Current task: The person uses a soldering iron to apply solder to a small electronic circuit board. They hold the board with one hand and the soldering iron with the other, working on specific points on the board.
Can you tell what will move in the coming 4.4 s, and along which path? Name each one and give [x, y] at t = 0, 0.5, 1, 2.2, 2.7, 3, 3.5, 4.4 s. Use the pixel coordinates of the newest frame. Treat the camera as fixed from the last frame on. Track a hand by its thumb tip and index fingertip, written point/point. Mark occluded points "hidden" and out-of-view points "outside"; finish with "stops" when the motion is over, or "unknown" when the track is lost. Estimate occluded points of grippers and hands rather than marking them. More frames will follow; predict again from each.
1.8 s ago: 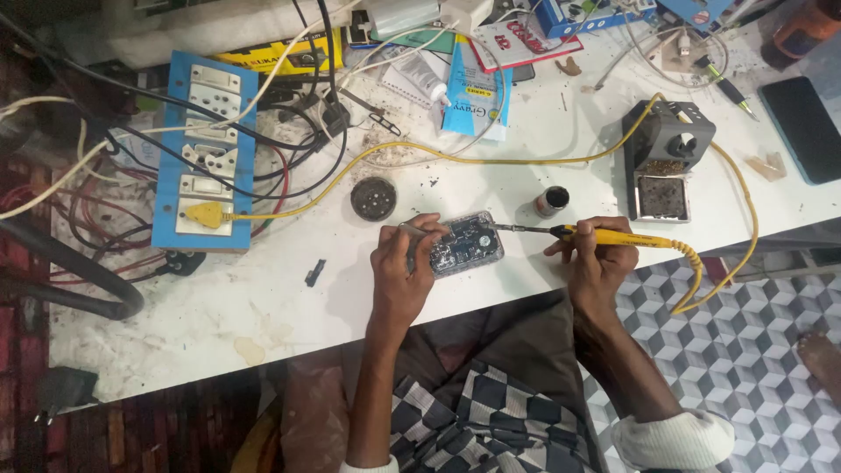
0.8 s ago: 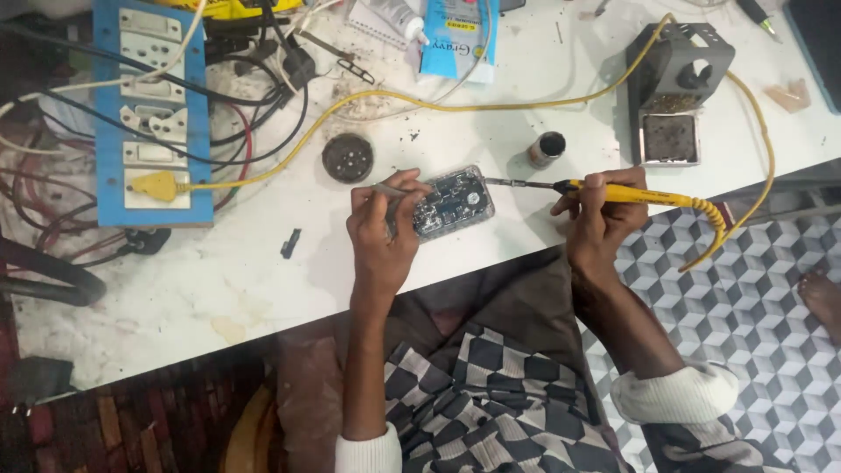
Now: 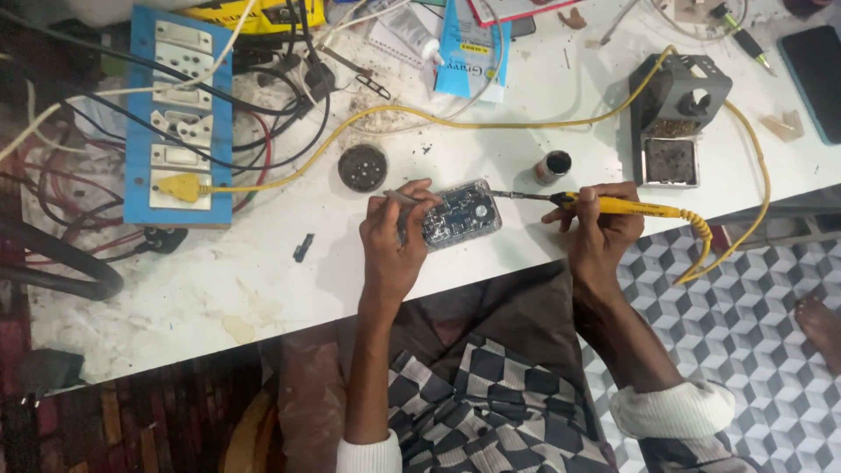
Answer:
left hand: [423, 204]/[426, 203] [421, 206]/[426, 204] [422, 203]/[427, 204] [422, 203]/[429, 203] [418, 200]/[428, 201] [415, 202]/[422, 199] [410, 194]/[413, 180] [420, 184]/[427, 172]

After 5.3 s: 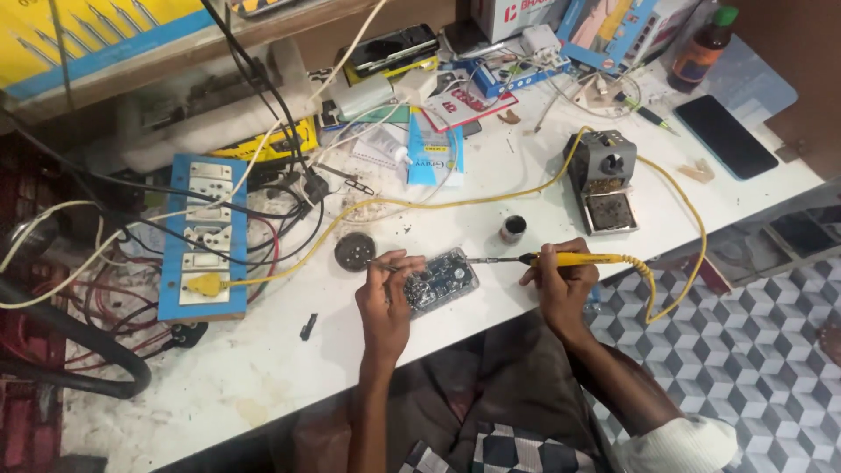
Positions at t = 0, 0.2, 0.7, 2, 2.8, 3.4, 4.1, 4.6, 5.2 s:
right hand: [548, 246]/[550, 254] [548, 248]/[547, 255] [542, 249]/[541, 255] [548, 245]/[546, 252] [550, 246]/[547, 256] [554, 246]/[551, 253] [546, 246]/[545, 249] [547, 248]/[545, 253] [536, 257]/[534, 265]

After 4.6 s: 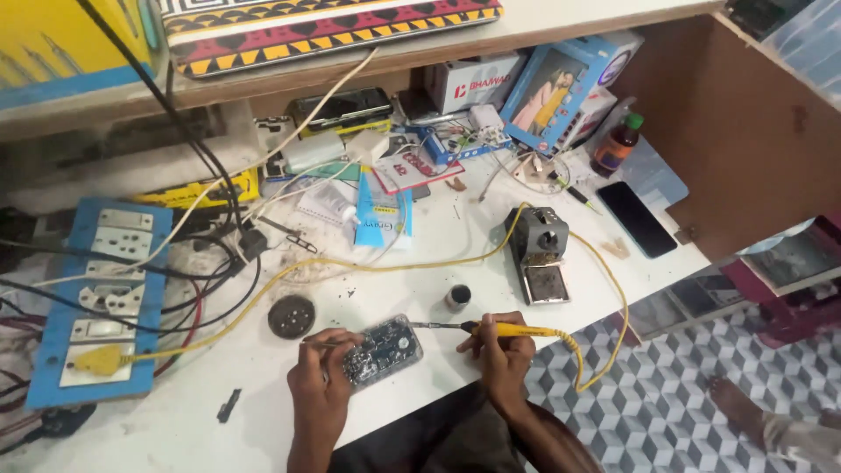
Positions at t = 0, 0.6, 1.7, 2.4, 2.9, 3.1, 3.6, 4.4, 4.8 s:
left hand: [341, 341]/[339, 335] [331, 358]/[337, 350] [343, 353]/[345, 347] [343, 356]/[345, 355] stops

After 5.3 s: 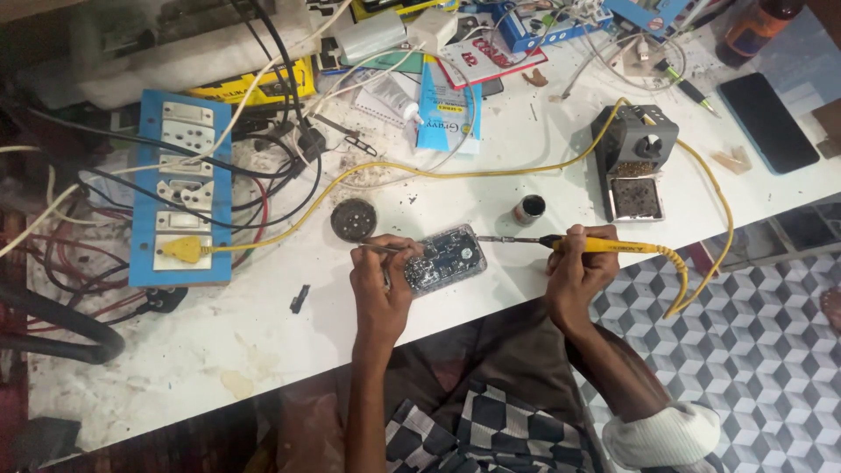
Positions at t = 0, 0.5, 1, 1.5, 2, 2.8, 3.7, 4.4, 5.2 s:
yellow soldering iron: [590, 244] [586, 240] [582, 241] [582, 235] [580, 233] [574, 229] [573, 236] stops
metal tweezers: [384, 250] [386, 249] [383, 247] [386, 244] [385, 235] [376, 232] [382, 238] [395, 241] [392, 261]
left hand: [401, 248]/[402, 244] [405, 247]/[405, 244] [402, 248]/[402, 245] [401, 244]/[399, 239] [403, 237]/[403, 233] [395, 235]/[395, 231] [403, 236]/[405, 232] [413, 243]/[409, 211] [427, 255]/[409, 248]
right hand: [581, 226]/[577, 237] [572, 221]/[567, 231] [567, 224]/[566, 235] [565, 216]/[559, 229] stops

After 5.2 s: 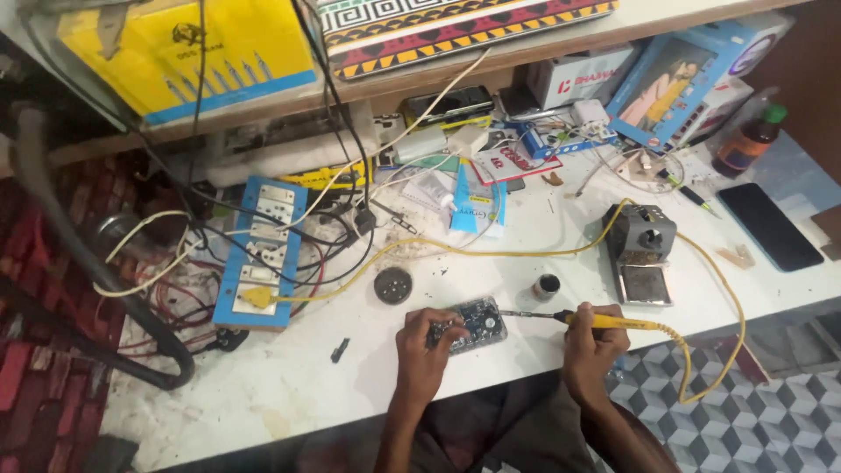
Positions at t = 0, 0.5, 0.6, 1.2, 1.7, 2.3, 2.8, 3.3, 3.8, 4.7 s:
yellow soldering iron: [599, 321] [620, 324] [622, 324] [616, 321] [618, 326] [617, 326] [617, 331] [620, 331] [618, 330] [619, 316]
metal tweezers: [434, 328] [428, 313] [424, 312] [432, 308] [435, 305] [429, 304] [429, 311] [431, 316] stops
left hand: [465, 326]/[450, 318] [443, 317]/[441, 310] [441, 318]/[440, 307] [450, 315]/[448, 302] [454, 314]/[452, 307] [449, 306]/[445, 295] [432, 309]/[444, 306] [436, 314]/[443, 312] [443, 315]/[444, 315] [439, 324]/[447, 318]
right hand: [587, 301]/[581, 311] [608, 308]/[604, 315] [610, 307]/[604, 317] [611, 301]/[605, 317] [610, 307]/[606, 321] [609, 307]/[604, 321] [610, 312]/[606, 325] [611, 312]/[606, 325] [613, 313]/[609, 326] [610, 299]/[605, 307]

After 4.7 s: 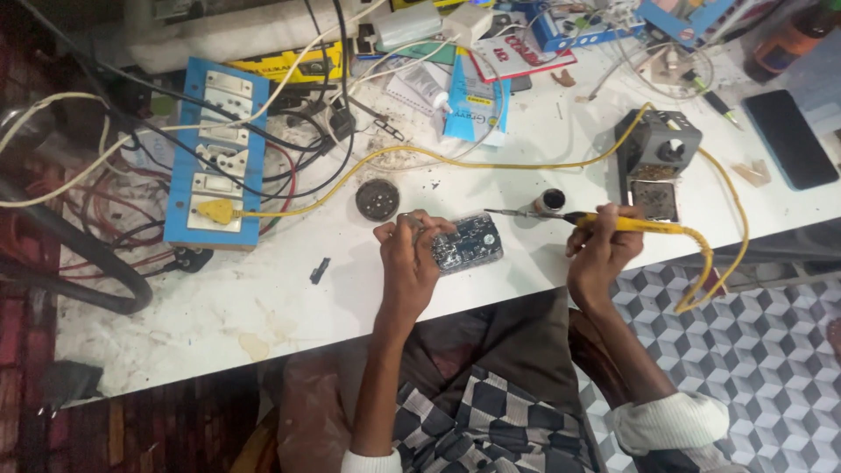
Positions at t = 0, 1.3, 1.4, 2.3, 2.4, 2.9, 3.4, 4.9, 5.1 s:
yellow soldering iron: [618, 223] [616, 226] [615, 225] [624, 224] [621, 225] [620, 221] [618, 219] [597, 195] [593, 204]
left hand: [425, 232]/[434, 226] [419, 235]/[421, 218] [420, 235]/[425, 211] [426, 211]/[434, 199] [425, 210]/[435, 200] [425, 211]/[438, 204] [439, 223]/[453, 229] [403, 207]/[347, 186] [408, 199]/[364, 169]
right hand: [611, 206]/[603, 214] [610, 207]/[599, 221] [609, 208]/[603, 220] [619, 207]/[608, 221] [616, 206]/[606, 218] [615, 205]/[604, 218] [615, 203]/[607, 212] [588, 182]/[582, 186] [583, 191]/[579, 192]

